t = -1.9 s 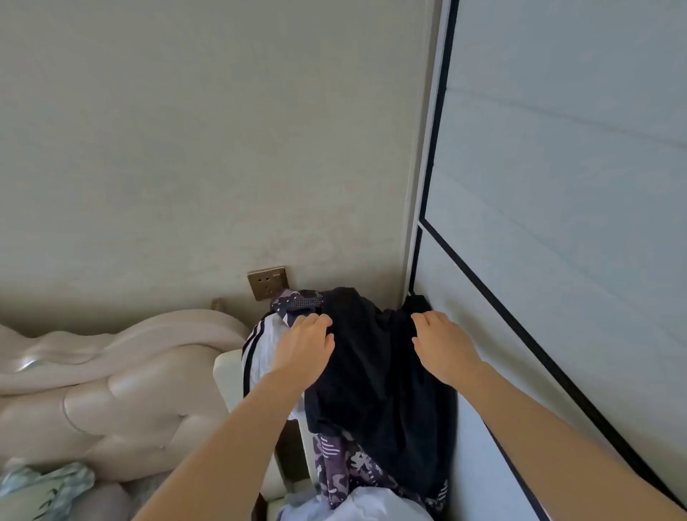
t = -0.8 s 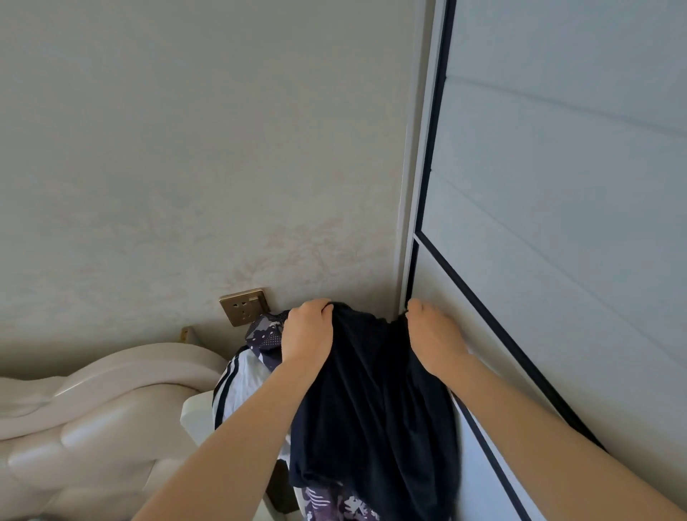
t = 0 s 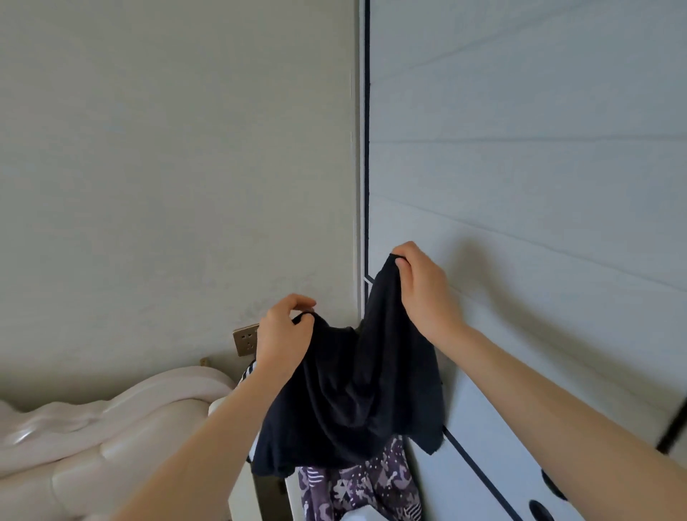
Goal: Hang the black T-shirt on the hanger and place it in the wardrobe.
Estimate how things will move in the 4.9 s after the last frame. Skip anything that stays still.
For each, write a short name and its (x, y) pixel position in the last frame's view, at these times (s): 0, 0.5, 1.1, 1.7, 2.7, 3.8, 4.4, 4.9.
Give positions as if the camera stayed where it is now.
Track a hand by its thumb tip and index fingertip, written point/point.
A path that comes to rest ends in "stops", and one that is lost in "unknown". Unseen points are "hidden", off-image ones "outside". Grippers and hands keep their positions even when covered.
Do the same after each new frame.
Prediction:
black T-shirt: (354, 387) outside outside hidden hidden hidden hidden hidden
left hand: (302, 314)/(315, 302) (459, 414)/(472, 391) outside unknown
right hand: (402, 258)/(390, 261) (513, 301)/(490, 305) outside unknown

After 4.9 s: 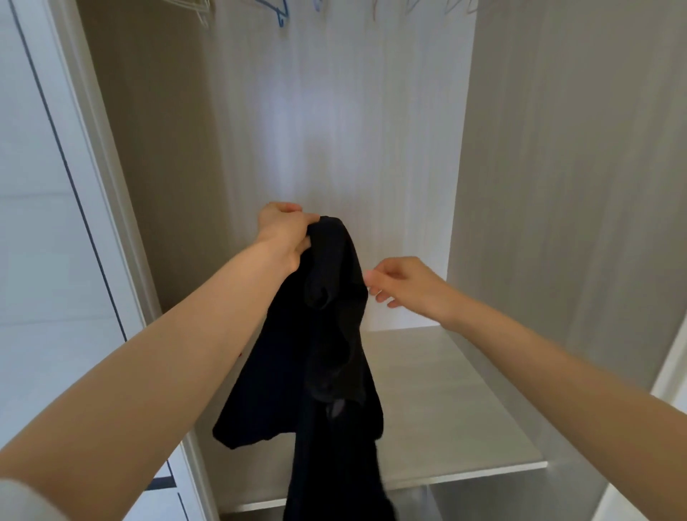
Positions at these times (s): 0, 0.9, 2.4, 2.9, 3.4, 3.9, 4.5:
black T-shirt: (322, 376) (378, 333) (360, 329) (391, 313) (387, 284) (370, 250) (414, 219)
left hand: (316, 221)/(306, 210) (339, 209)/(337, 220) (357, 176)/(358, 177) (373, 168)/(354, 163) (337, 158)/(348, 149) (314, 119)/(309, 123) (353, 117)/(350, 128)
right hand: (363, 271)/(365, 286) (413, 166)/(408, 175) (381, 203)/(394, 201) (392, 166)/(389, 178) (387, 176)/(395, 189) (457, 147)/(459, 155) (479, 115)/(464, 116)

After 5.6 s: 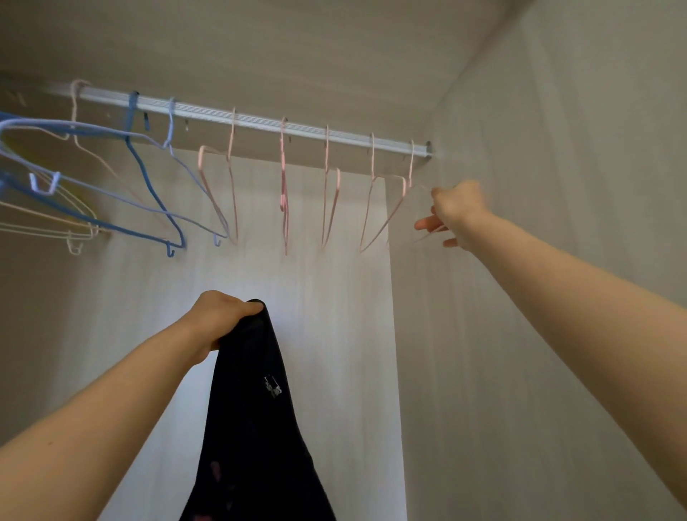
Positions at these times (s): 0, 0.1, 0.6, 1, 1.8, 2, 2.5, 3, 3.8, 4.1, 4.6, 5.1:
black T-shirt: (255, 430) (257, 429) (237, 439) outside outside outside outside outside outside outside outside outside
pink wire hanger: (421, 209) (421, 212) (439, 190) (447, 234) outside outside outside outside (246, 499) (261, 475) (180, 466) (150, 486)
left hand: (264, 305)/(255, 321) (264, 309)/(256, 324) (263, 312)/(255, 334) (239, 341)/(228, 369) (140, 513)/outside outside outside (244, 451)/(237, 465) (209, 392)/(210, 412) (226, 398)/(220, 424) (138, 386)/(128, 427) (129, 405)/(118, 442)
right hand: (436, 192)/(435, 205) (439, 204)/(432, 215) (450, 198)/(440, 197) (461, 233)/(453, 244) outside outside outside outside outside/(422, 494) outside outside outside

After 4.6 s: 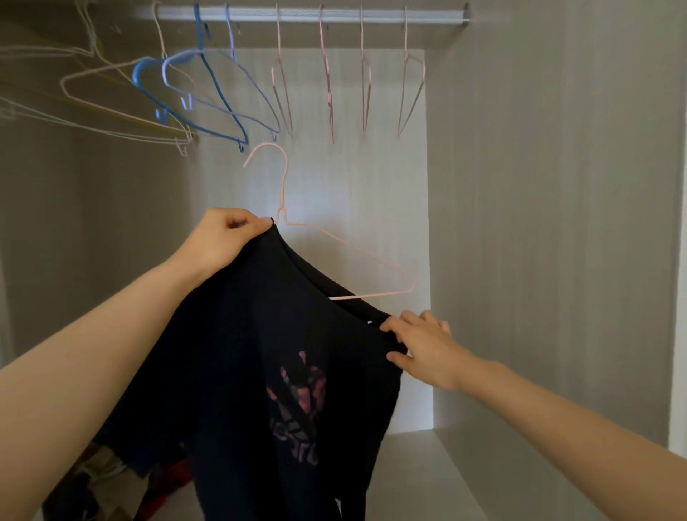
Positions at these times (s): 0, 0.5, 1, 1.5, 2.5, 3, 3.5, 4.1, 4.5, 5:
black T-shirt: (268, 387) (286, 385) (334, 355) (332, 331) (370, 333) (461, 341) (445, 267) (451, 195) (444, 187) (443, 201)
pink wire hanger: (295, 256) (286, 257) (342, 211) (322, 185) (358, 197) (426, 195) (444, 130) (459, 74) (454, 68) (449, 89)
left hand: (271, 217)/(270, 236) (269, 225)/(268, 241) (273, 208)/(260, 230) (225, 196)/(216, 224) (292, 210)/(288, 229) (409, 222)/(417, 228) (536, 267)/(468, 211) (462, 197)/(448, 172) (448, 172)/(446, 157) (443, 196)/(433, 169)
right hand: (385, 348)/(376, 326) (404, 296)/(399, 298) (413, 206)/(405, 211) (428, 211)/(431, 235) (475, 227)/(461, 246) (528, 189)/(525, 219) (496, 130)/(498, 133) (502, 73)/(496, 83) (488, 59)/(485, 67) (475, 104)/(474, 84)

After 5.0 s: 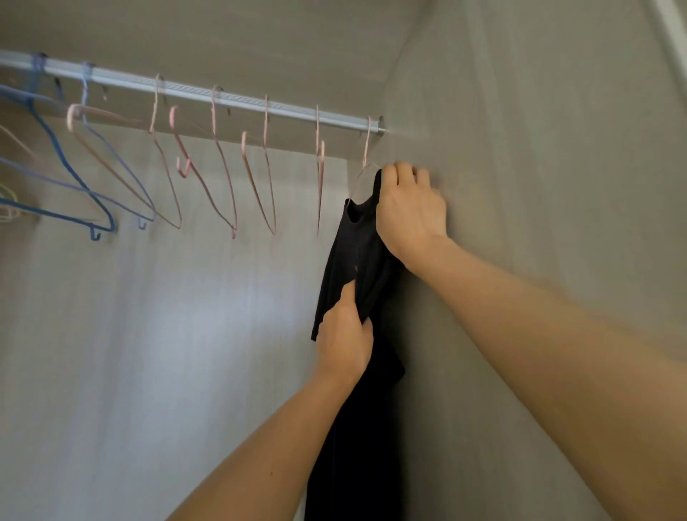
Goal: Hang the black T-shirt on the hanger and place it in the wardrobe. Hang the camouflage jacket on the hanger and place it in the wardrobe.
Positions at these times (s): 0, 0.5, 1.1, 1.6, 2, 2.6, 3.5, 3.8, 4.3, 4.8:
black T-shirt: (363, 322) (381, 427) (381, 427) hidden hidden hidden hidden hidden hidden hidden
left hand: (364, 313)/(351, 277) (348, 398)/(337, 353) unknown
right hand: (396, 202)/(393, 180) (367, 291)/(366, 240) outside unknown

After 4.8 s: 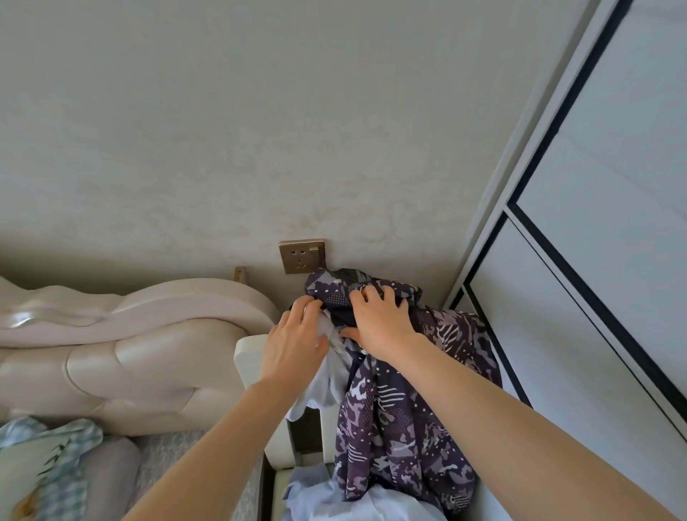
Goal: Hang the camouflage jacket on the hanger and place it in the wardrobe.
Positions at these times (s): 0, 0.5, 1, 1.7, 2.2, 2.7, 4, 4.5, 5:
purple camouflage jacket: (408, 397) (412, 391) (428, 385) (441, 392) (415, 431) (475, 484) outside outside outside
left hand: (324, 335)/(320, 302) (331, 321)/(327, 298) (463, 333)/(420, 256) (452, 250)/(464, 208) (442, 124)/(487, 107) outside (578, 492)/(467, 390) (571, 480)/(535, 408) (465, 346)/(477, 365)
right hand: (343, 329)/(355, 292) (410, 291)/(398, 290) (474, 240)/(450, 216) outside outside/(683, 218) outside outside unknown

